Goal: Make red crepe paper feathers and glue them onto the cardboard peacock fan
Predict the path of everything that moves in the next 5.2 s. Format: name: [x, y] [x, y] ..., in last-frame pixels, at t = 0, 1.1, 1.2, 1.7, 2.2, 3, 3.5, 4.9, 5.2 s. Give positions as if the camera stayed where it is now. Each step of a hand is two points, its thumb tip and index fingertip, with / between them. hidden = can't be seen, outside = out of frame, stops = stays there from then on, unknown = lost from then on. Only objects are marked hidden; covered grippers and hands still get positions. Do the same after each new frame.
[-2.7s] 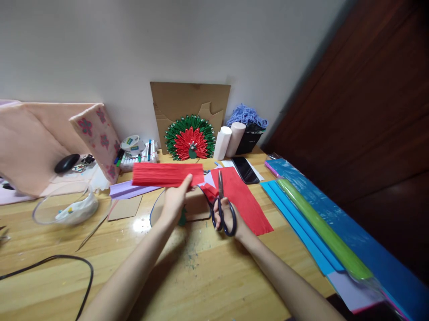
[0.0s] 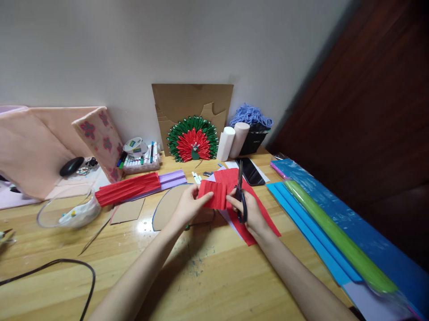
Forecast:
black scissors: [241, 196] [231, 196] stops
small pleated red crepe paper piece: [213, 195] [220, 203] [223, 206] [212, 202] [217, 202] [217, 208] [216, 208] [218, 205] [218, 204]
left hand: [215, 193]/[212, 190] [222, 208]/[217, 200] [224, 208]/[220, 206] [216, 195]/[221, 200] [219, 200]/[220, 190] [221, 202]/[211, 188] [219, 202]/[212, 190] [220, 207]/[219, 202] [221, 208]/[221, 205]
right hand: [226, 195]/[231, 196] [235, 196]/[234, 189] [235, 195]/[233, 192] [223, 213]/[214, 207] [231, 199]/[226, 192] [221, 205]/[224, 197] [221, 203]/[223, 203] stops

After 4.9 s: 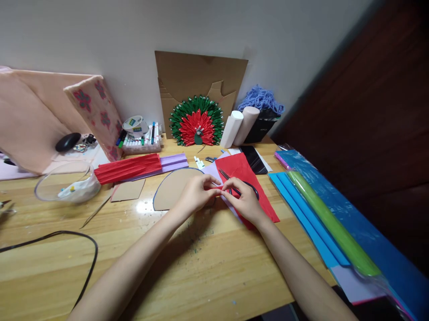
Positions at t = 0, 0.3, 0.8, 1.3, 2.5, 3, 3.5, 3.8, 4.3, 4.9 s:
small pleated red crepe paper piece: [220, 189] [219, 189] [221, 190] [221, 192] [215, 180] [214, 178] [217, 175] [219, 178] [218, 185] [216, 183]
left hand: [222, 191]/[221, 186] [223, 192]/[223, 189] [224, 192]/[223, 193] [220, 190]/[219, 197] [220, 185]/[223, 188] [226, 187]/[226, 191] [225, 186]/[227, 185] [224, 190]/[225, 187] [218, 194]/[220, 196] [215, 194]/[222, 194]
right hand: [223, 191]/[223, 191] [223, 188]/[224, 189] [225, 187]/[226, 188] [224, 189]/[225, 189] [229, 192]/[226, 190] [228, 188]/[227, 189] [225, 188]/[230, 184] [225, 189]/[226, 188] [223, 192]/[224, 194] [227, 188]/[224, 192]

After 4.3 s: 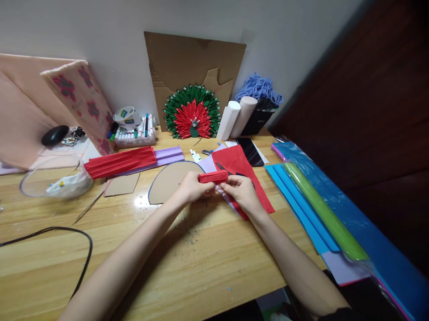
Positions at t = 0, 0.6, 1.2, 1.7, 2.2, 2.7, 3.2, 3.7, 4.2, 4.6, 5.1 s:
small pleated red crepe paper piece: [213, 177] [212, 176] [213, 180] [216, 178] [218, 175] [215, 185] [216, 189] [215, 187] stops
left hand: [214, 186]/[216, 188] [210, 187]/[217, 187] [212, 190]/[211, 194] [202, 185]/[204, 188] [206, 183]/[210, 178] [213, 179]/[212, 181] [218, 179]/[211, 190] [215, 182]/[212, 188] [215, 181]/[218, 184] stops
right hand: [218, 185]/[219, 187] [222, 180]/[220, 185] [217, 186]/[214, 182] [218, 185]/[216, 184] [222, 180]/[223, 182] [224, 176]/[222, 173] [226, 182]/[219, 179] [226, 183]/[219, 180] [223, 181]/[222, 179] stops

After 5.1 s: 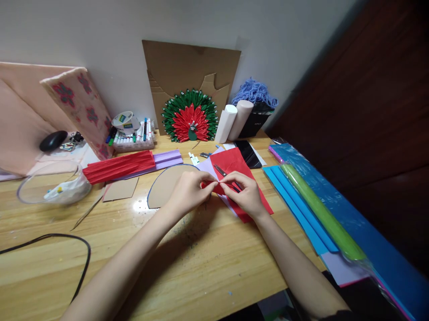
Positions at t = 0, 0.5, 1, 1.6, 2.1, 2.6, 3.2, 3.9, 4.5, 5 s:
small pleated red crepe paper piece: [217, 188] [217, 187] [207, 171] [217, 187] [211, 176] [214, 176] [213, 179] [214, 179] [219, 178] [224, 180]
left hand: [215, 184]/[218, 187] [217, 188]/[217, 192] [206, 177]/[206, 180] [202, 183]/[204, 185] [218, 174]/[220, 189] [218, 178]/[222, 185] [221, 188]/[220, 195] [217, 185]/[216, 189] [206, 184]/[205, 188] [210, 183]/[210, 188]
right hand: [223, 185]/[221, 184] [223, 186]/[222, 186] [237, 173]/[236, 168] [228, 178]/[227, 180] [230, 182]/[227, 178] [225, 184]/[222, 183] [221, 185]/[222, 186] [218, 185]/[228, 182] [224, 187]/[236, 181] [219, 184]/[229, 178]

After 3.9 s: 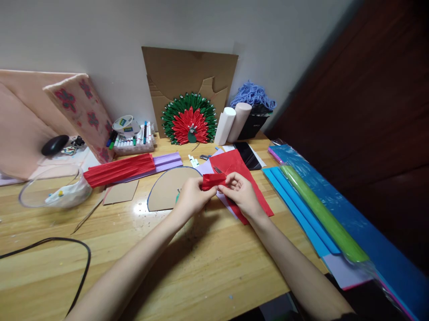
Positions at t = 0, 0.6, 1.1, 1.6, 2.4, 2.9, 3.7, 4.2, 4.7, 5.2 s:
small pleated red crepe paper piece: [213, 181] [218, 180] [223, 182] [211, 174] [222, 186] [214, 191] [212, 181] [211, 179] stops
left hand: [217, 188]/[215, 191] [205, 186]/[204, 191] [209, 186]/[209, 190] [197, 181]/[198, 186] [215, 184]/[212, 185] [211, 183]/[213, 182] [217, 179]/[223, 186] [220, 181]/[221, 188] [222, 181]/[222, 193] [221, 183]/[221, 193]
right hand: [217, 188]/[228, 184] [223, 189]/[235, 183] [219, 187]/[229, 180] [232, 176]/[244, 173] [223, 179]/[222, 175] [227, 182]/[221, 172] [228, 187]/[223, 185] [223, 182]/[224, 182] stops

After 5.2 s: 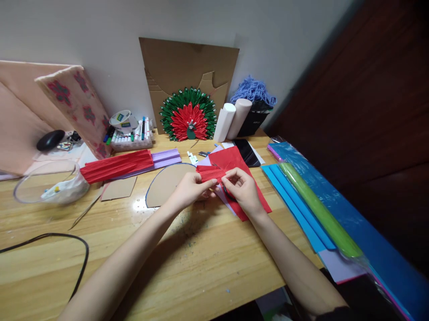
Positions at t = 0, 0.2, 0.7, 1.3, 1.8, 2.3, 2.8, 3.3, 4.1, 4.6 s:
small pleated red crepe paper piece: [210, 174] [211, 173] [215, 176] [214, 176] [216, 177] [214, 177] [214, 176] [214, 179] [212, 183] [212, 193]
left hand: [220, 180]/[219, 190] [219, 180]/[217, 190] [217, 184]/[214, 190] [217, 186]/[214, 192] [212, 191]/[221, 195] [215, 175]/[224, 189] [216, 172]/[223, 182] [217, 175]/[224, 186] [211, 173]/[223, 200] [217, 175]/[206, 174]
right hand: [222, 178]/[225, 179] [222, 178]/[226, 179] [219, 185]/[231, 180] [221, 185]/[230, 178] [224, 186]/[234, 178] [224, 185]/[232, 174] [223, 189]/[220, 186] [223, 187]/[222, 184] [219, 185]/[220, 183] [219, 183]/[219, 185]

